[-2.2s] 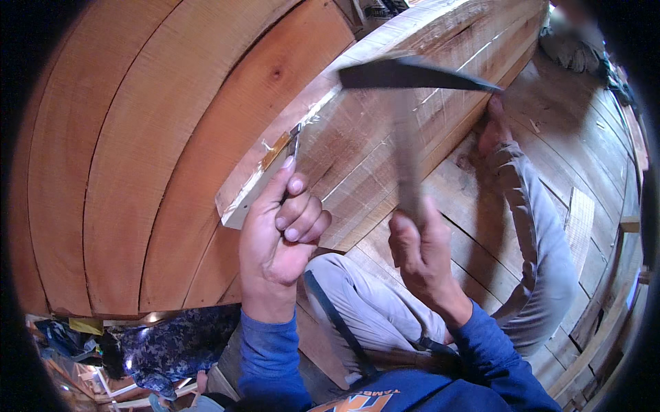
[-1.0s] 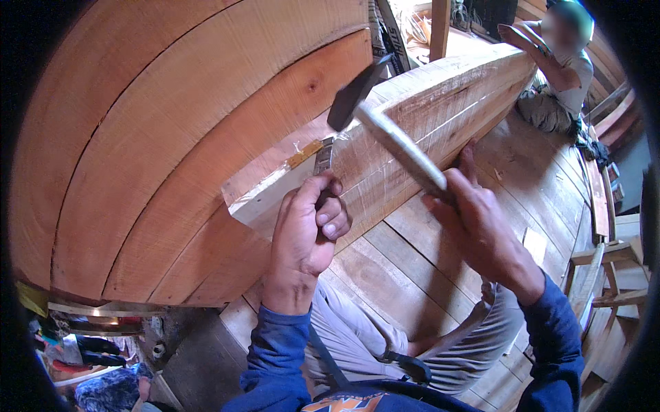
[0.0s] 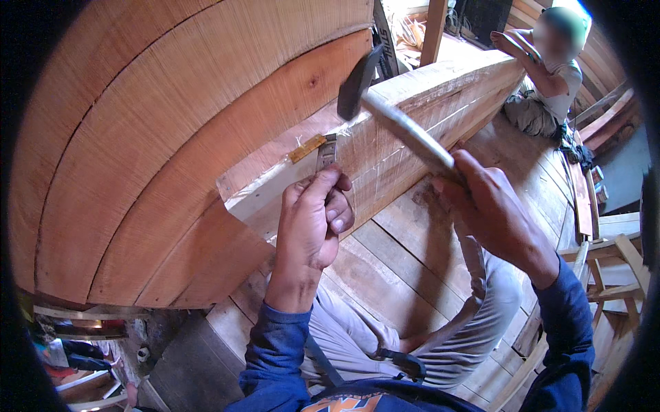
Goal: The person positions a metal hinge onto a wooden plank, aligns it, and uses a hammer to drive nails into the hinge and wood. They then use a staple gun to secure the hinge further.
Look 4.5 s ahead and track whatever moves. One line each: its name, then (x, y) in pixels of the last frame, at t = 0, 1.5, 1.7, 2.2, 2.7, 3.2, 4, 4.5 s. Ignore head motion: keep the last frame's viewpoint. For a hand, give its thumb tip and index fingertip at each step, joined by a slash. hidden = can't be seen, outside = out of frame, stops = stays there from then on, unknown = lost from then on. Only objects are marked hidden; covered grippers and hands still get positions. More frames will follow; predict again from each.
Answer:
wooden-handled hammer: (390, 117) (389, 134) (393, 139) (397, 141) (408, 137) (398, 163) (397, 148) (399, 156)
right hand: (441, 183)/(459, 181) (437, 197)/(455, 194) (437, 200)/(453, 196) (432, 208)/(449, 206) (435, 209)/(452, 208) (423, 218)/(436, 215) (418, 210)/(431, 204) (412, 219)/(424, 210)

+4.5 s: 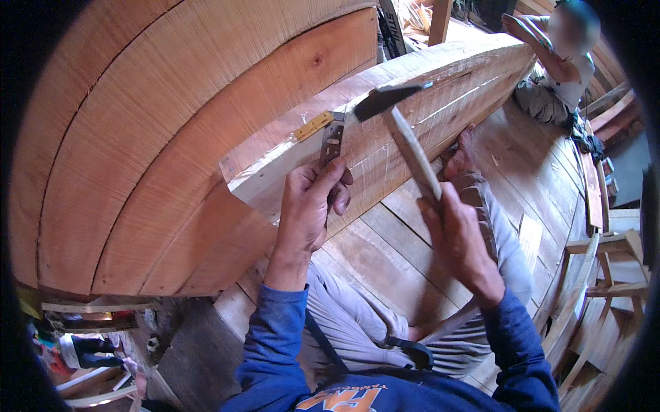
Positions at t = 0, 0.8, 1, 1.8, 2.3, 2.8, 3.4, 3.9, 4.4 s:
wooden-handled hammer: (406, 139) (392, 160) (396, 161) (422, 232) (420, 248) stops
flat slotted metal blade: (332, 140) (330, 155) (330, 151) (311, 111) (277, 107) (238, 114) (252, 120) (343, 195) (396, 274)
brass hinge: (312, 127) (312, 127) (312, 127) (312, 127) (312, 127) (310, 135) (313, 137) (333, 142) (333, 142)
left hand: (342, 160)/(346, 180) (338, 161)/(340, 183) (336, 158)/(340, 179) (312, 132)/(307, 128) (288, 129)/(287, 143) (255, 133)/(267, 145) (264, 143)/(277, 150) (339, 220)/(339, 224) (373, 286)/(370, 283)
right hand: (421, 205)/(433, 197) (415, 228)/(428, 217) (416, 220)/(428, 210) (431, 259)/(439, 252) (399, 174)/(396, 154) (339, 136)/(335, 126) (361, 154)/(344, 121) (369, 218)/(371, 187) (395, 279)/(397, 277)

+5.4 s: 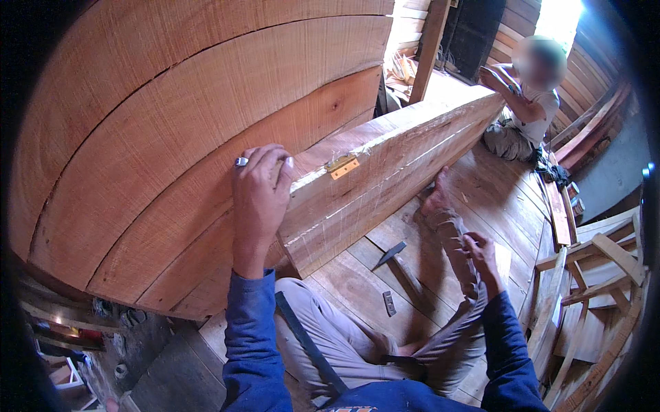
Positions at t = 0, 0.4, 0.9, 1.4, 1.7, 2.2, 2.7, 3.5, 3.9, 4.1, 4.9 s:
green-handled pincers: hidden hidden hidden (514, 100) (523, 123) hidden hidden (404, 95) (368, 90) (362, 91) (346, 95)
left hand: (289, 160)/(285, 155) (333, 173)/(331, 160) (361, 160)/(362, 154) (330, 193)/(319, 172) (337, 195)/(326, 173) (364, 198)/(347, 175) (371, 197)/(353, 173) (341, 186)/(335, 164) (364, 102)/(359, 93) (359, 100)/(355, 93) (352, 94)/(347, 90)
right hand: (467, 236)/(462, 237) (488, 205)/(484, 204) (509, 212)/(505, 210) (493, 201)/(491, 201) (521, 144)/(525, 148) (490, 181)/(494, 175) (479, 184)/(475, 182) (417, 18)/(380, 28) (381, 30)/(341, 35) (384, 31)/(337, 31) (372, 24)/(320, 24)

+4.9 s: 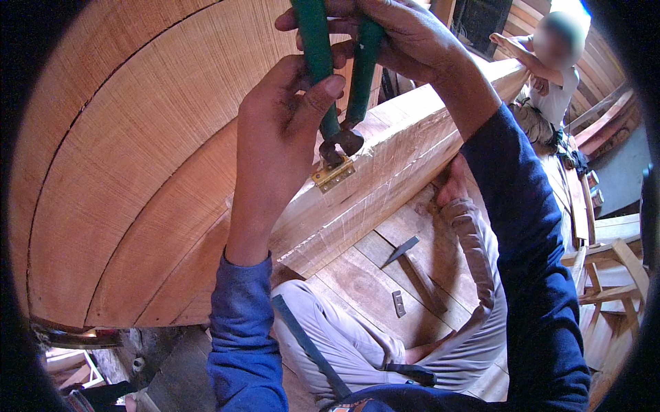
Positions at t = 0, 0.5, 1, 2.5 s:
green-handled pincers: (338, 77) (330, 76) (323, 82) (387, 98)
left hand: (339, 80)/(334, 73) (328, 88)/(324, 79) outside (520, 41)/(507, 51)
right hand: outside outside outside/(259, 21) (443, 54)/(429, 51)

